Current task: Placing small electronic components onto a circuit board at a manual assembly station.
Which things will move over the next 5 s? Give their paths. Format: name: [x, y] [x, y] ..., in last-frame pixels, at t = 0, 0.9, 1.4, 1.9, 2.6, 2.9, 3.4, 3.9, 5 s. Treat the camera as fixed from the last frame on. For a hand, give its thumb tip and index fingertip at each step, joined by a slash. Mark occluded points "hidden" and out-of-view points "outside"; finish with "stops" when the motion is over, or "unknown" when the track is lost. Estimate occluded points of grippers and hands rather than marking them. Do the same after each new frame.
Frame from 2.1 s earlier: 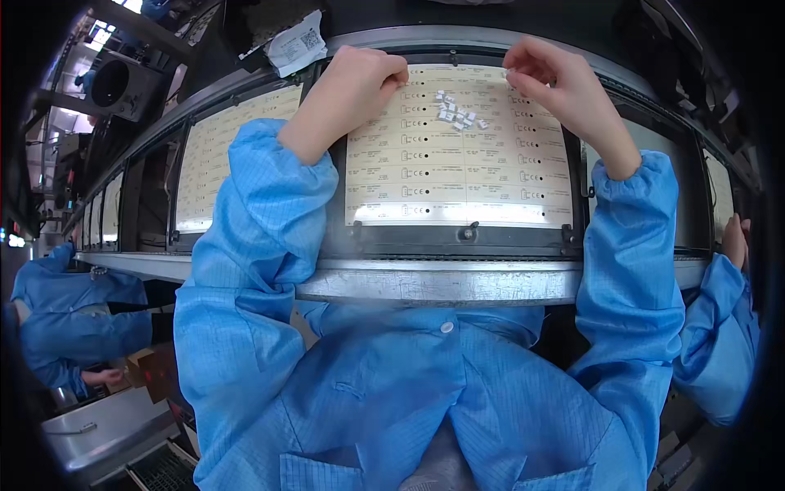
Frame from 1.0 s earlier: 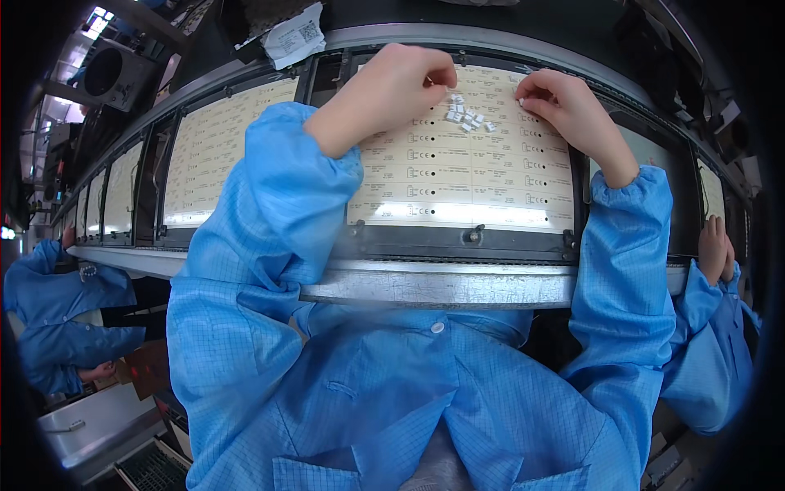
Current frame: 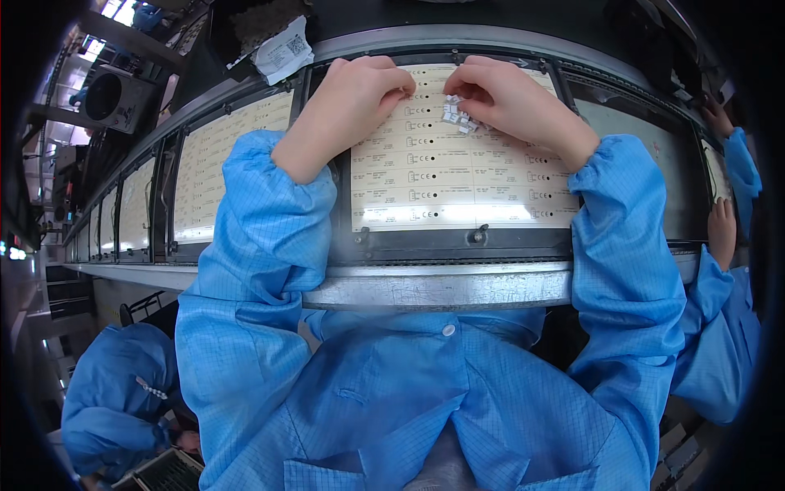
small white connector: [450, 98] [515, 70] [532, 96] [533, 107] hidden hidden hidden hidden hidden
small white connector: hidden hidden [464, 95] [441, 74] [419, 101] [419, 108] hidden hidden hidden
small white connector: hidden hidden hidden hidden [500, 121] [510, 116] [524, 104] [543, 112] hidden
small white connector: hidden hidden hidden hidden hidden hidden hidden [478, 107] [436, 109]
left hand: [403, 94]/[407, 86] [406, 95]/[409, 93] [455, 97]/[462, 85] [436, 75]/[440, 63] [409, 103]/[413, 100] [410, 107]/[416, 104] [420, 107]/[426, 101] [475, 105]/[476, 95] [423, 113]/[429, 105]
right hand: [459, 102]/[451, 90] [520, 71]/[513, 60] [542, 98]/[535, 89] [539, 108]/[533, 101] [502, 125]/[505, 115] [508, 124]/[515, 113] [523, 110]/[522, 97] [547, 111]/[540, 101] [514, 118]/[512, 105]

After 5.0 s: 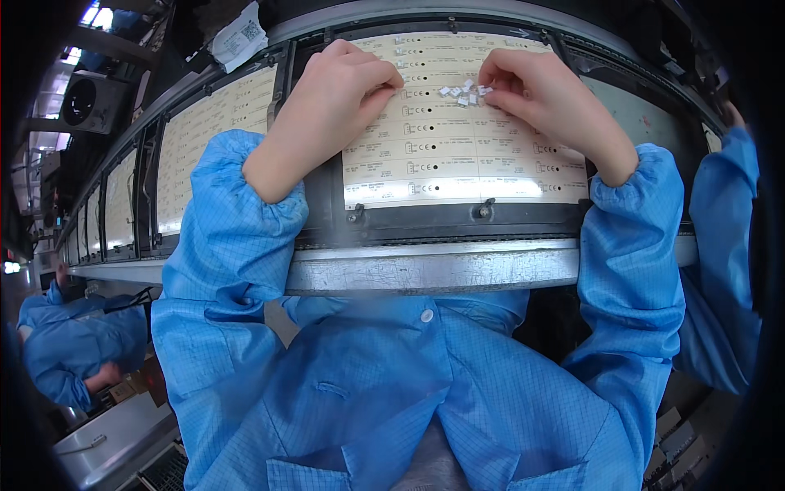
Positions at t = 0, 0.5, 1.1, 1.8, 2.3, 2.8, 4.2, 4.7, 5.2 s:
small white connector: [400, 87] [381, 102] [386, 100] [391, 97] [391, 97] hidden hidden hidden hidden
small white connector: [483, 91] [465, 99] [537, 89] [522, 110] [523, 111] hidden hidden hidden hidden
small white connector: hidden hidden [457, 80] [441, 42] [382, 51] [386, 107] hidden hidden hidden
small white connector: hidden hidden hidden hidden hidden [472, 100] [534, 125] [528, 133] [533, 133]
small white connector: hidden hidden hidden hidden hidden hidden [440, 90] [434, 76] [403, 119]
left hand: [388, 91]/[395, 82] [372, 103]/[378, 97] [455, 83]/[460, 70] [440, 49]/[442, 47] [373, 47]/[386, 45] [378, 110]/[382, 95] [413, 90]/[418, 80] [415, 86]/[420, 74] [384, 124]/[393, 115]
right hand: [487, 94]/[485, 81] [475, 97]/[478, 86] [541, 94]/[530, 82] [532, 113]/[522, 102] [530, 110]/[526, 105] [479, 98]/[478, 84] [543, 131]/[534, 121] [536, 136]/[528, 127] [541, 135]/[532, 128]

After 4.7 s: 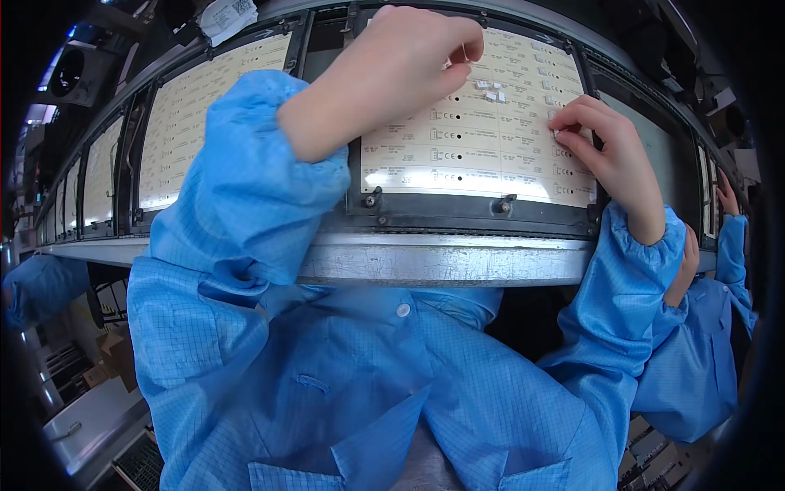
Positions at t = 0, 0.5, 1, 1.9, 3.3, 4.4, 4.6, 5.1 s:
cream circuit board in black carrier: [199, 115] [199, 115] [199, 115] [201, 137] [269, 119] [290, 103] stops
small white connector: [471, 65] [436, 104] [441, 118] [445, 114] hidden hidden hidden hidden
left hand: [461, 71]/[465, 60] [426, 104]/[435, 96] [432, 121]/[435, 118] [140, 123]/[139, 100] [157, 160]/[163, 137] outside outside outside
right hand: [564, 137]/[558, 127] [567, 136]/[559, 129] [569, 140]/[562, 130] [580, 137]/[575, 128] [404, 102]/[411, 97] [376, 95]/[381, 91] [380, 94]/[385, 91] [387, 95]/[391, 92]

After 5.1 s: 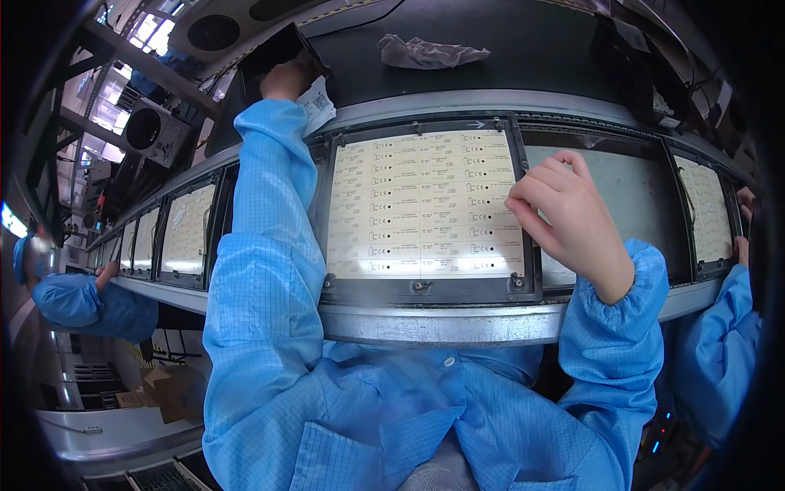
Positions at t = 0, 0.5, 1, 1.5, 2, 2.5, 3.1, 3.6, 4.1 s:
handful of small white connectors: hidden hidden [338, 112] [402, 155] [395, 171] stops
small white connector: hidden hidden hidden hidden hidden [466, 116] [472, 130] [470, 110] [472, 106]
left hand: [315, 65]/[304, 67] [293, 51]/[283, 65] [357, 96]/[350, 106] [432, 155]/[434, 146] [398, 150]/[412, 138] [408, 140]/[403, 134] [380, 126]/[386, 118] [379, 135]/[383, 130] [382, 134]/[388, 132]
right hand: [518, 205]/[521, 203] [512, 202]/[515, 200] [503, 195]/[507, 193] [442, 140]/[449, 138] [438, 158]/[439, 148] [464, 111]/[465, 112] [476, 132]/[474, 128] [470, 111]/[472, 107] [475, 102]/[472, 103]

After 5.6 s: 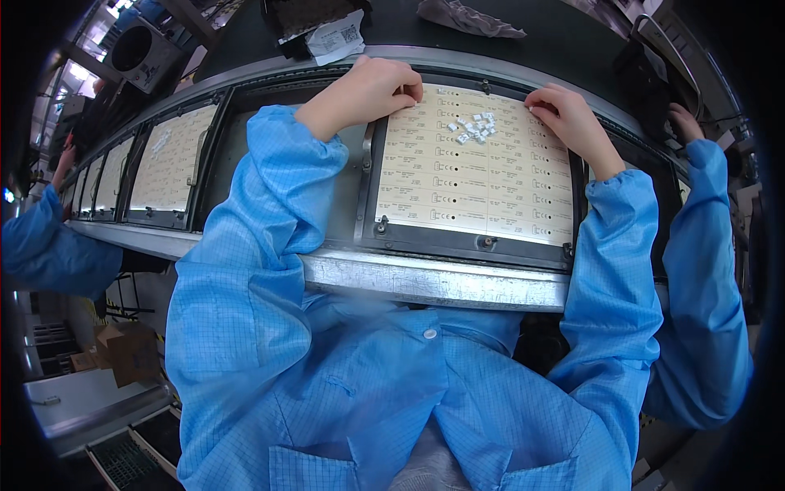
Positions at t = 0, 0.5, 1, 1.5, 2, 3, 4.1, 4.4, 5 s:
small white connector: hidden hidden hidden [483, 115] [518, 104] [537, 114] hidden hidden hidden
small white connector: hidden hidden hidden hidden hidden hidden [492, 120] [511, 113] [540, 107]
left hand: [409, 103]/[414, 94] [417, 85]/[420, 78] [425, 85]/[428, 79] [422, 91]/[426, 88] [436, 96]/[438, 92] [442, 112]/[448, 105] [443, 105]/[445, 104] [441, 106]/[444, 103] [465, 113]/[475, 101]
right hand: [534, 107]/[530, 105] [531, 106]/[527, 104] [530, 105]/[529, 103] [488, 114]/[484, 107] [524, 104]/[519, 101] [541, 116]/[538, 112] [500, 118]/[491, 112] [516, 118]/[516, 111] [540, 115]/[531, 107]

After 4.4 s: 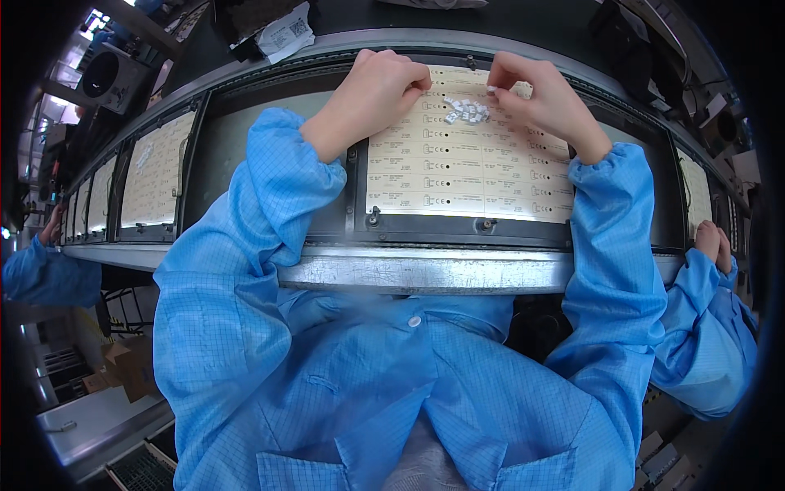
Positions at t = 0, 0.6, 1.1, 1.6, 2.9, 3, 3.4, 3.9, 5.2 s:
small white connector: [492, 90] [521, 82] [536, 92] [530, 100] [539, 101] [539, 102] hidden hidden hidden
small white connector: hidden [449, 98] [442, 79] [441, 81] [438, 92] [436, 93] [444, 93] [445, 99] hidden
left hand: [418, 89]/[421, 86] [443, 94]/[453, 80] [443, 87]/[442, 82] [437, 85]/[444, 77] [429, 95]/[429, 90] [427, 96]/[429, 91] [439, 94]/[443, 86] [438, 98]/[443, 89] [487, 100]/[489, 99]
right hand: [497, 95]/[497, 88] [522, 89]/[512, 82] [536, 94]/[525, 89] [536, 100]/[529, 98] [541, 102]/[534, 97] [542, 103]/[536, 98] [526, 110]/[525, 99] [524, 107]/[521, 99] [560, 115]/[552, 112]

